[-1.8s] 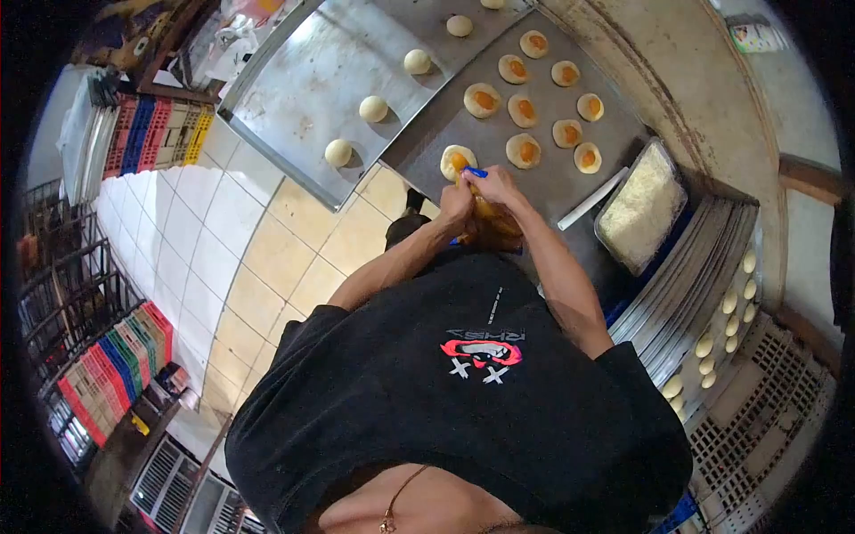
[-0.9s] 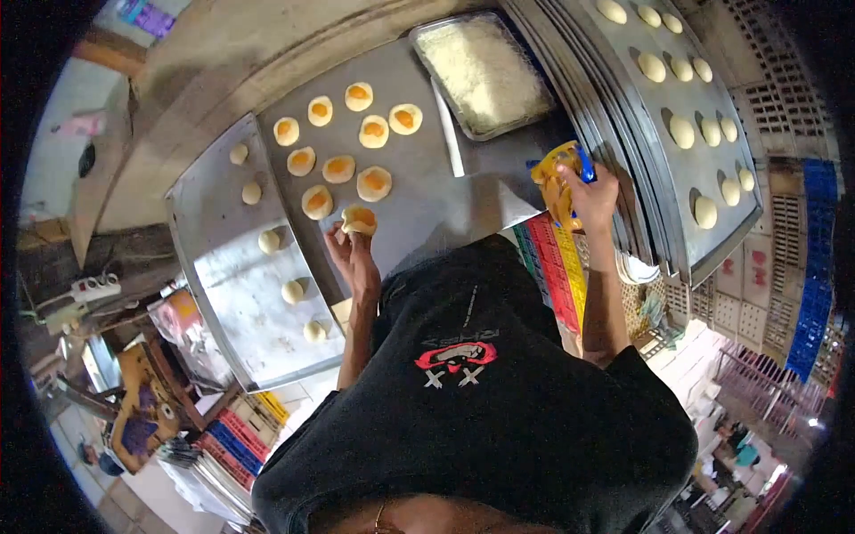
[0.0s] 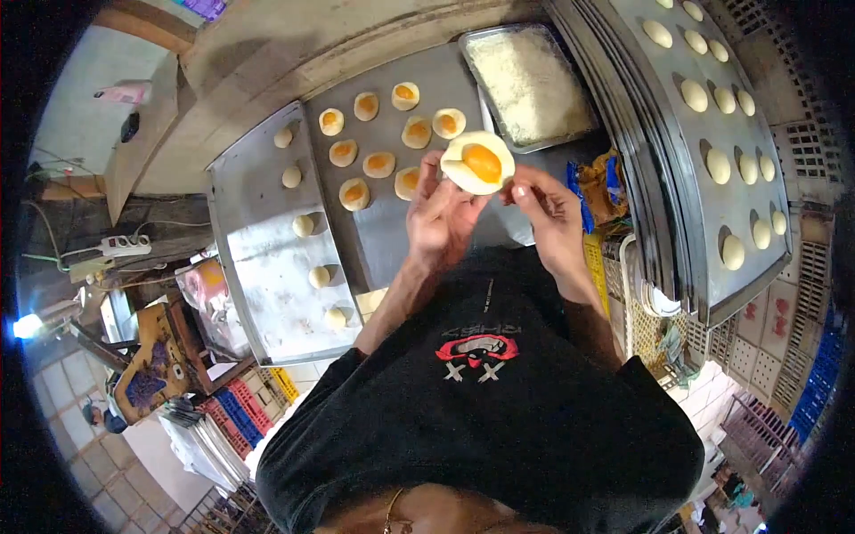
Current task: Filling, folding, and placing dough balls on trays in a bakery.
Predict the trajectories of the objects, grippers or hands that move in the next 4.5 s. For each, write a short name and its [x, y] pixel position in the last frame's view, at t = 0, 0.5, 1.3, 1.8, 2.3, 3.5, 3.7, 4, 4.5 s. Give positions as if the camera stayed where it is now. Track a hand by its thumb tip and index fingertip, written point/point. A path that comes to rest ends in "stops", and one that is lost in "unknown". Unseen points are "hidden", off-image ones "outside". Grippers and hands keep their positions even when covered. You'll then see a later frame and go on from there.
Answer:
dough piece with orange filling: [477, 163] [464, 134] [446, 160] [478, 187] [423, 231] [270, 335] [266, 335] [263, 347] [269, 362]
left hand: [456, 177]/[448, 149] [478, 179]/[443, 129] [374, 172]/[391, 151] [477, 200]/[463, 164] [440, 243]/[414, 216] [283, 286]/[317, 288] [294, 283]/[320, 280] [280, 303]/[309, 288] [290, 308]/[323, 305]
right hand: [512, 188]/[510, 172] [471, 155]/[482, 132] [507, 171]/[501, 148] [500, 201]/[492, 185] [468, 228]/[446, 214] [317, 322]/[300, 320] [304, 320]/[283, 323] [310, 314]/[292, 313] [306, 326]/[292, 325]

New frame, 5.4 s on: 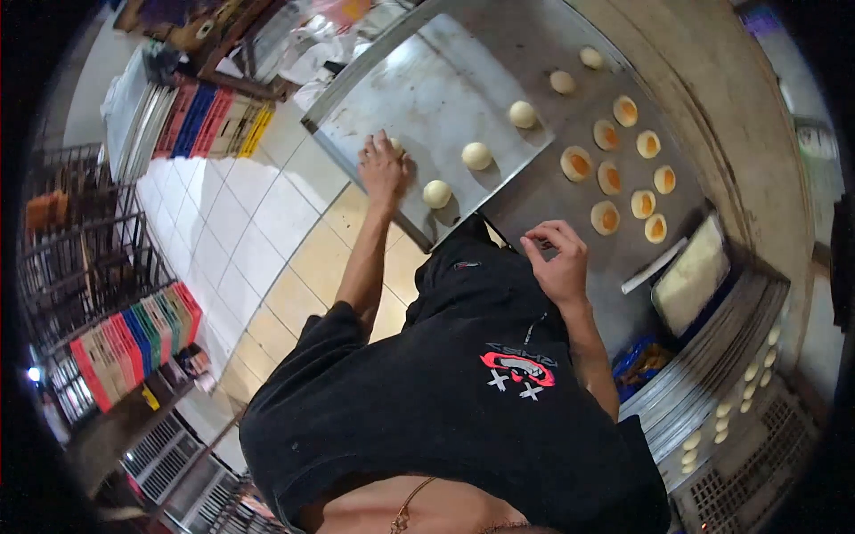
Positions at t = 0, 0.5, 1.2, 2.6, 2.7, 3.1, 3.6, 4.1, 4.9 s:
dough piece with orange filling: [605, 218] [605, 218] [667, 226] [661, 279] [646, 277] [602, 267] [491, 252] [455, 260] [351, 119]
left hand: [402, 154]/[381, 133] [537, 194]/[545, 173] [648, 242]/[655, 214] [632, 287]/[656, 263] [619, 278]/[642, 256] [567, 263]/[610, 246] [459, 212]/[508, 222] [449, 200]/[490, 243] [364, 117]/[346, 110]
right hand: [530, 238]/[534, 235] [606, 243]/[609, 241] [660, 238]/[667, 234] [657, 295]/[674, 277] [642, 299]/[657, 278] [598, 276]/[602, 257] [501, 267]/[516, 253] [475, 266]/[461, 256] [479, 231]/[485, 224]

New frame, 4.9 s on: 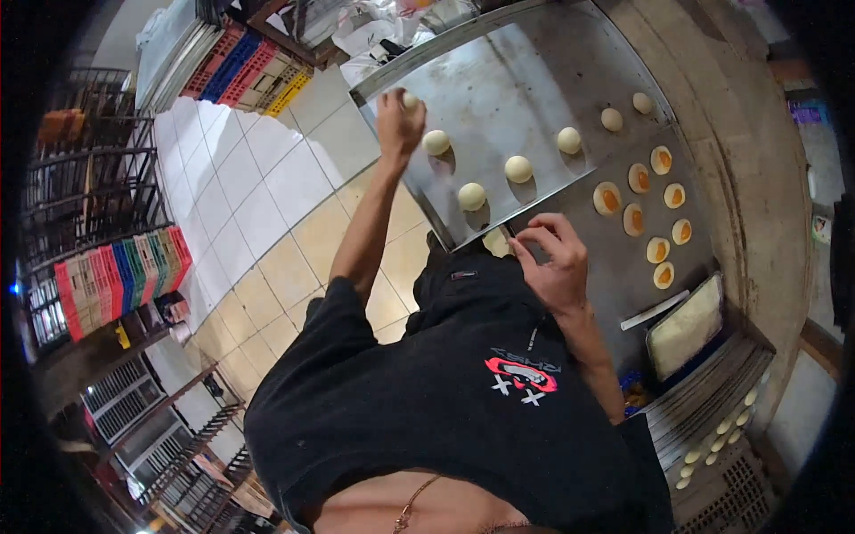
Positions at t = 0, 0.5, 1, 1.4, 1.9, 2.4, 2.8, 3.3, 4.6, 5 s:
dough piece with orange filling: [607, 198] [607, 198] [641, 225] [651, 273] [675, 287] [665, 319] [661, 305] [644, 296] [529, 163] [487, 115]
left hand: [421, 103]/[405, 91] [529, 142]/[531, 116] [626, 208]/[627, 207] [635, 250]/[636, 239] [659, 283]/[665, 256] [641, 341]/[670, 308] [626, 294]/[660, 293] [608, 279]/[638, 289] [534, 167]/[527, 144] [496, 115]/[474, 89]
right hand: [518, 242]/[527, 238] [574, 286]/[582, 287] [620, 307]/[624, 307] [654, 293]/[651, 282] [661, 315]/[690, 304] [657, 325]/[665, 301] [643, 319]/[662, 308] [631, 304]/[643, 293] [574, 261]/[593, 262] [588, 293]/[601, 297]

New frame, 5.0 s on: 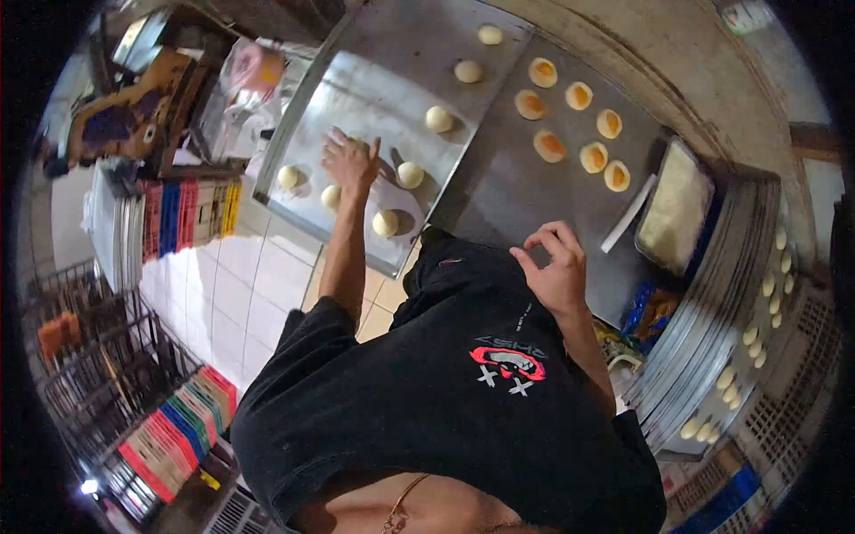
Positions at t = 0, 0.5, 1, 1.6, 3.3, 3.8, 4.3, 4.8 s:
dough piece with orange filling: [549, 146] [549, 147] [638, 215] [697, 254] [618, 243] [529, 222] [467, 207] [382, 96]
left hand: [369, 140]/[337, 133] [530, 135]/[536, 124] [556, 180]/[560, 171] [621, 228]/[623, 191] [561, 235]/[602, 206] [491, 176]/[527, 196] [462, 161]/[492, 217] [399, 101]/[380, 89]
right hand: [521, 252]/[535, 248] [579, 259]/[590, 261] [630, 227]/[624, 218] [622, 250]/[652, 225] [586, 240]/[594, 227] [520, 243]/[536, 232] [494, 231]/[488, 220] [498, 212]/[508, 211]

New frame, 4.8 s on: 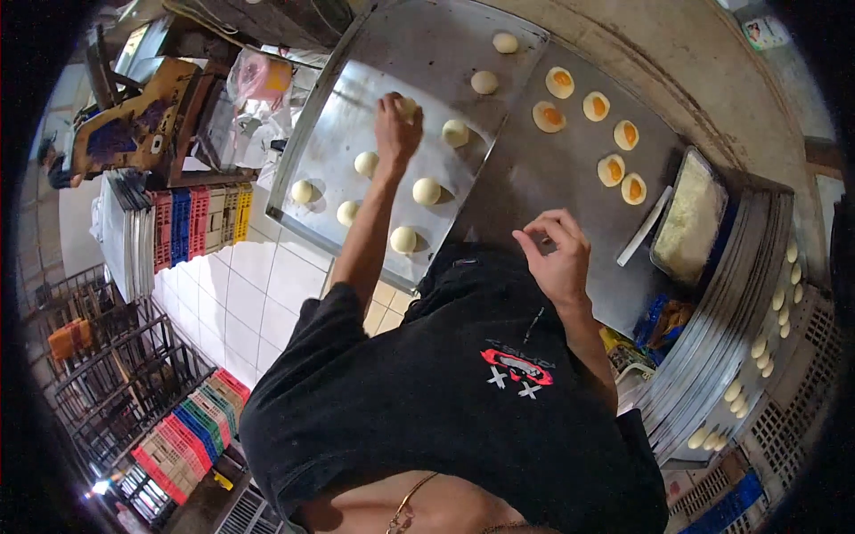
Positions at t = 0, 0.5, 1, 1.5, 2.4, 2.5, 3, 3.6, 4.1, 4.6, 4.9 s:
dough piece with orange filling: [405, 109] [378, 104] [397, 104] stops
dough piece with orange filling: [549, 116] [549, 116] [549, 116] [633, 198] [641, 236] [634, 233] [635, 239] [634, 252] [643, 271] [585, 256] [563, 256]
left hand: [420, 111]/[401, 99] [392, 118]/[395, 94] [528, 104]/[528, 100] [608, 190]/[610, 179] [612, 235]/[627, 206] [596, 213]/[612, 191] [626, 256]/[634, 204] [608, 253]/[636, 231] [621, 261]/[649, 244] [559, 203]/[586, 228] [564, 204]/[568, 248]
right hand: [523, 234]/[533, 233] [562, 257]/[571, 257] [610, 268]/[616, 269] [650, 245]/[646, 237] [638, 269]/[658, 240] [637, 270]/[651, 248] [637, 265]/[646, 236] [634, 270]/[647, 250] [634, 271]/[649, 258] [587, 265]/[602, 256] [572, 278]/[578, 264]

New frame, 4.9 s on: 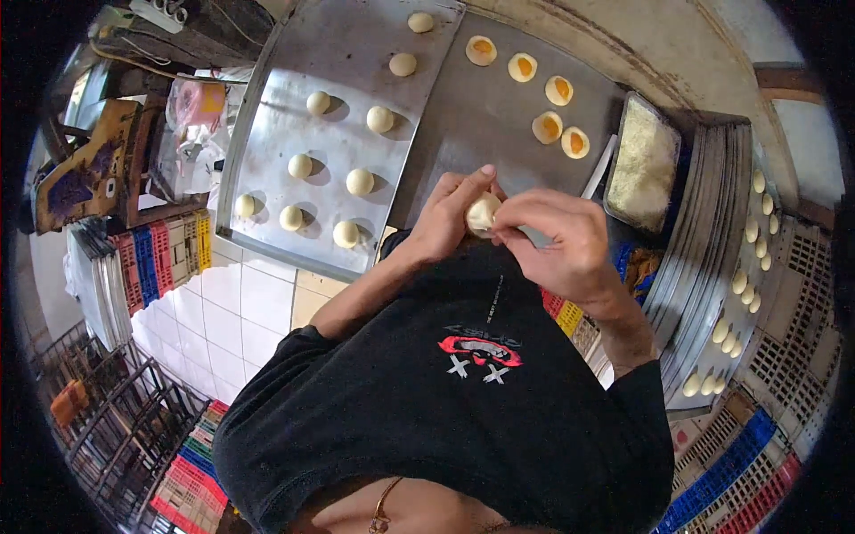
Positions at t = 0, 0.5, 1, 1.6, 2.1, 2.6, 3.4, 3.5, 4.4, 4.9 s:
dough piece with orange filling: [482, 214] [424, 187] [354, 64] [340, 55] stops
dough piece with orange filling: [481, 51] [481, 51] [481, 51] [481, 51] [507, 103] [524, 119] [507, 208] [507, 200] [505, 215] [470, 201]
left hand: [480, 162]/[498, 207] [415, 149]/[446, 171] [365, 66]/[351, 53] [462, 70]/[458, 52] [482, 79]/[489, 69] [505, 173]/[482, 102] [511, 263]/[529, 168] [510, 233]/[529, 167] [486, 217]/[511, 212] [456, 199]/[472, 161]
right hand: [499, 236]/[501, 219] [447, 200]/[441, 189] [457, 178]/[469, 168] [511, 184]/[519, 180] [554, 128]/[546, 123] [523, 145]/[547, 125] [527, 244]/[541, 188] [530, 244]/[536, 187] [510, 234]/[518, 217] [488, 224]/[499, 213]

